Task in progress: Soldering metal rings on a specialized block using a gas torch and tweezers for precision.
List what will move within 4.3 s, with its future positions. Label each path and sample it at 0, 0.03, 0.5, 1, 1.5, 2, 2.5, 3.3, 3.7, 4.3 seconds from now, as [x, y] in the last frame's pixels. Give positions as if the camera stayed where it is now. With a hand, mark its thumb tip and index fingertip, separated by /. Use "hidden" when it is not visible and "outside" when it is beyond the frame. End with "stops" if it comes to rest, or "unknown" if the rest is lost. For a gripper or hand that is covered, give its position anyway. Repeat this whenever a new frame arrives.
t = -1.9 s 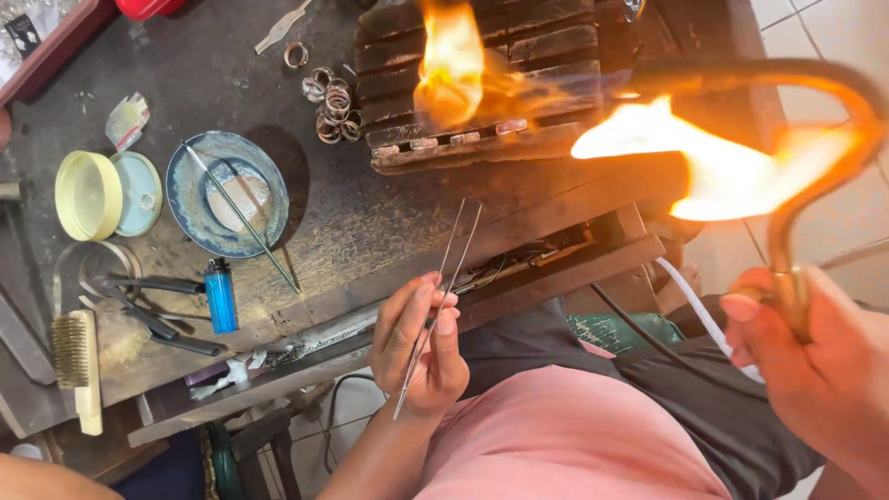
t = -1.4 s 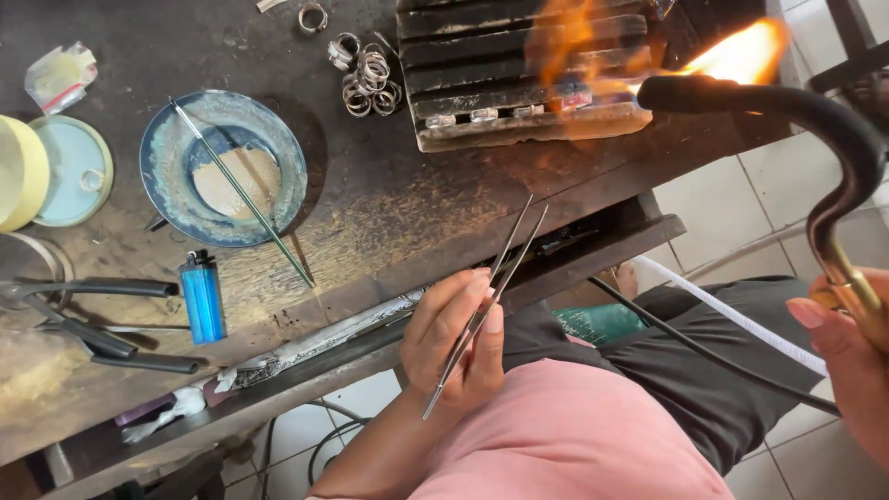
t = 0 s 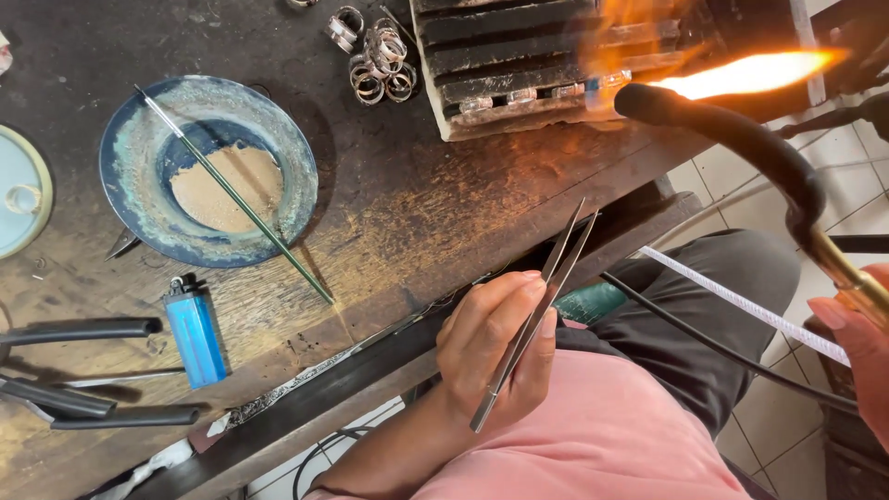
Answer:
metal tweezers: [536, 314] [535, 314] [536, 313] [539, 315] [609, 220] [651, 177] [653, 176] [649, 169] [646, 171] [639, 174]
gas torch with curved neck: [804, 192] [808, 192] [796, 194] [837, 159] outside [870, 139] [880, 113] [871, 108] [867, 99] [858, 90]
silver ring: [608, 83] [608, 83] [608, 83] [608, 83] [608, 83] [608, 83] [628, 72] [651, 61] [668, 56] [695, 46]
left hand: [546, 314]/[539, 288] [546, 315]/[538, 288] [547, 314]/[538, 287] [550, 318]/[542, 291] [616, 224]/[618, 192] [646, 186]/[664, 160] [646, 183]/[663, 158] [644, 174]/[657, 150] [648, 176]/[650, 151] [642, 178]/[642, 154]
right hand: [824, 297]/[840, 289] [825, 295]/[839, 288] [815, 293]/[836, 311] [872, 290]/outside [792, 257]/[785, 267] [783, 218]/[782, 225] [784, 203]/[771, 227] [777, 207]/[767, 224] [774, 213]/[763, 230] [767, 221]/[757, 238]

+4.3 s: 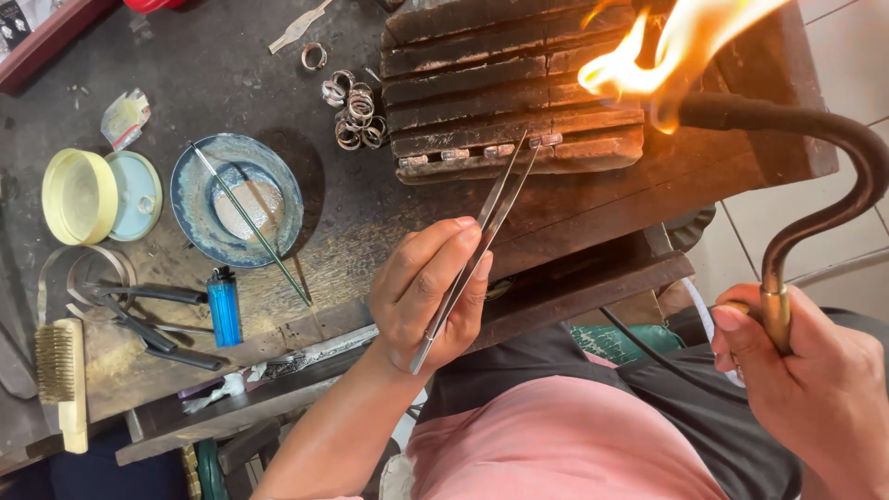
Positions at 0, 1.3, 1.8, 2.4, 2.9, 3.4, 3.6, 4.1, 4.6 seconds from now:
gas torch with curved neck: [872, 167] [887, 203] outside [872, 168] [837, 183] [833, 185] [832, 186] [830, 185] [828, 192]
right hand: [731, 307]/[726, 323] [744, 304]/[736, 318] [738, 302]/[732, 322] [734, 308]/[727, 318] [723, 314]/[732, 342] [723, 312]/[725, 321] [722, 311]/[727, 328] [723, 313]/[723, 314] [722, 318]/[719, 317]

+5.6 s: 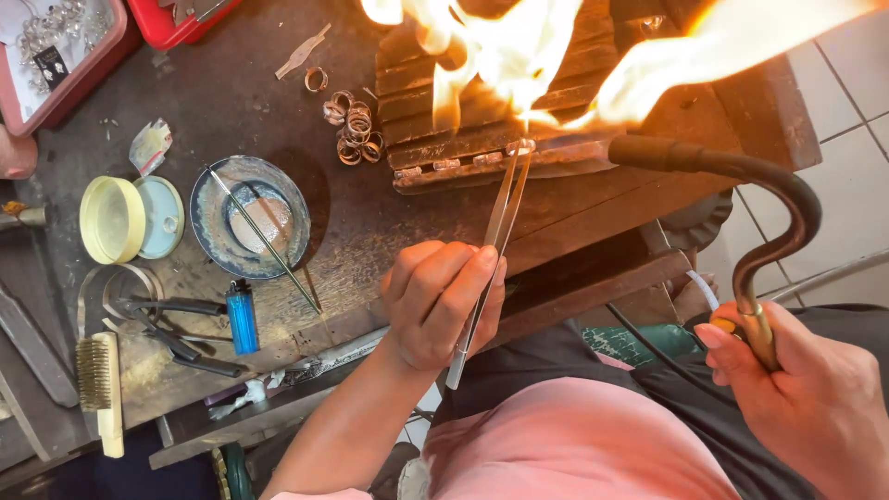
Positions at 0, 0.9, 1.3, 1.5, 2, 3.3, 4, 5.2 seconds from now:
metal tweezers: [490, 265] [496, 258] [498, 255] [498, 255] [495, 254] [492, 251] [516, 253] [492, 265]
gas torch with curved neck: [806, 212] [823, 226] [825, 226] [852, 216] [832, 227] [854, 267] [851, 187] [862, 207]
silver ring: [520, 147] [524, 142] [526, 141] [524, 141] [524, 140] [528, 133] [531, 128] [519, 146]
left hand: [498, 265]/[491, 256] [504, 261]/[497, 253] [505, 261]/[500, 252] [503, 259]/[498, 250] [502, 258]/[497, 249] [499, 259]/[489, 249] [522, 266]/[507, 257] [499, 261]/[494, 259]
right hand: [716, 331]/[725, 323] [726, 330]/[724, 339] [726, 329]/[724, 339] [733, 324]/[731, 339] [729, 329]/[732, 338] [763, 314]/[756, 336] [779, 281]/[778, 289] [737, 332]/[740, 333]

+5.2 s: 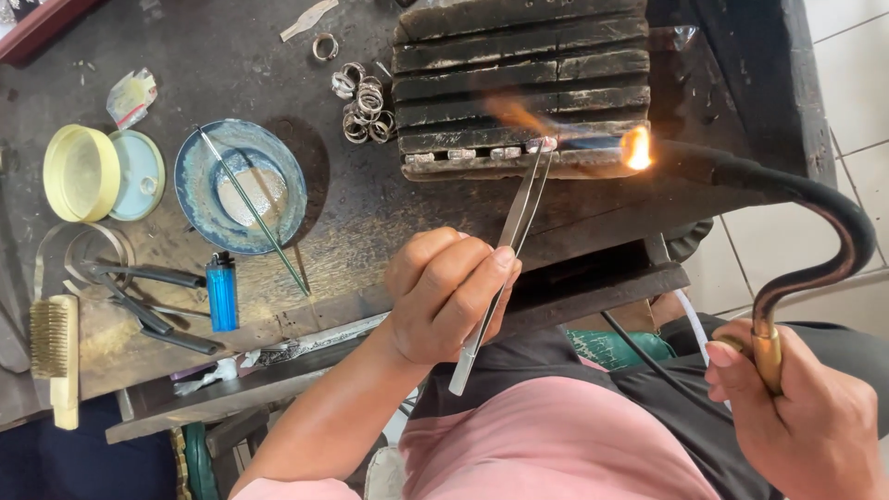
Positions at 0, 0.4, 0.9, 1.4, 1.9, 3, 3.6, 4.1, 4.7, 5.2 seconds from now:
metal tweezers: [503, 265] [504, 265] [504, 262] [504, 261] [504, 262] [504, 258] [506, 257] [506, 256] [476, 256] [464, 259]
gas torch with curved neck: [858, 242] [869, 249] [855, 249] [853, 249] [844, 253] [843, 247] [838, 247] [838, 247] [850, 289] [853, 331]
left hand: [509, 261]/[507, 259] [509, 258]/[507, 255] [510, 256]/[508, 253] [510, 255]/[508, 253] [510, 256]/[508, 253] [511, 254]/[509, 247] [513, 251]/[510, 247] [513, 253]/[507, 248] [487, 259]/[478, 246] [478, 256]/[465, 244]
right hand: [725, 350]/[726, 352] [728, 352]/[730, 366] [722, 353]/[724, 367] [721, 349]/[725, 360] [721, 352]/[722, 362] [718, 345]/[721, 361] [715, 347]/[719, 358] [716, 346]/[718, 357] [733, 339]/[725, 373] [760, 324]/[735, 387]

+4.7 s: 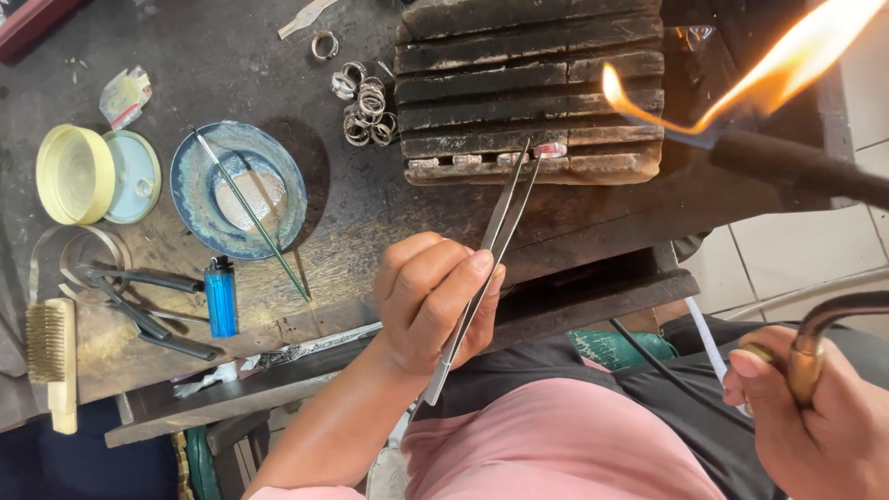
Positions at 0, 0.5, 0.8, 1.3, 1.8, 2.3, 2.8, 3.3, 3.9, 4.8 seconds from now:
metal tweezers: [483, 271] [471, 274] [470, 274] [488, 272] [481, 272] [481, 271] [446, 288] [441, 289] [440, 293] [456, 286]
gas torch with curved neck: [868, 303] [873, 349] [875, 329] [874, 310] [873, 303] [873, 293] [880, 252] [866, 330] [862, 348] [877, 351]
left hand: [495, 274]/[486, 261] [485, 270]/[473, 259] [482, 268]/[472, 258] [497, 265]/[492, 260] [493, 266]/[483, 258] [493, 268]/[482, 261] [453, 299]/[438, 272] [450, 301]/[432, 273] [444, 305]/[432, 277] [460, 299]/[447, 268]
right hand: [745, 351]/[736, 385] [776, 339]/[747, 401] [765, 342]/[747, 382] [754, 342]/[733, 391] [751, 343]/[730, 390] [734, 340]/[726, 368] [729, 362]/[737, 363] [727, 375]/[723, 378] [707, 386]/[702, 401] [733, 376]/[709, 418]

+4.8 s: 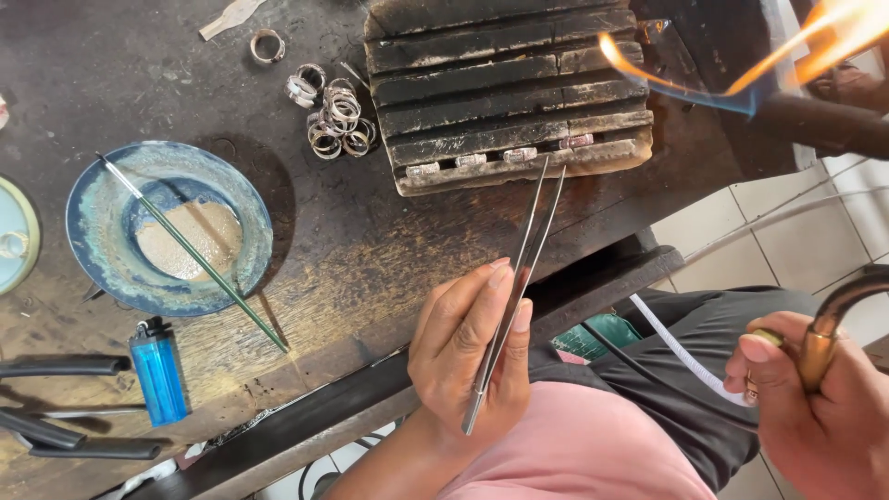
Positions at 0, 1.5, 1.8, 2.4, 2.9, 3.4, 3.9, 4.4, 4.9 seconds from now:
metal tweezers: [515, 294] [524, 269] [521, 273] [507, 287] [540, 281] [589, 261] [573, 160] [599, 216] [523, 112]
gas torch with curved neck: [872, 285] [867, 252] [877, 246] outside outside outside outside outside outside
silver ring: [576, 140] [576, 140] [576, 140] [576, 140] [576, 140] [619, 137] [658, 138] [719, 144] [672, 138]
left hand: [519, 309]/[506, 276] [532, 280]/[521, 249] [532, 282]/[519, 250] [516, 296]/[504, 265] [550, 281]/[540, 258] [606, 257]/[610, 234] [620, 161]/[626, 144] [636, 208]/[635, 179] [560, 113]/[555, 110]
right hand: [753, 333]/[736, 377] [742, 322]/[734, 366] [742, 324]/[736, 336] [754, 325]/[746, 341] [774, 299]/[768, 316] [804, 301]/[790, 320] [818, 315]/[803, 343] [809, 314]/[796, 326] [811, 318]/[795, 332]

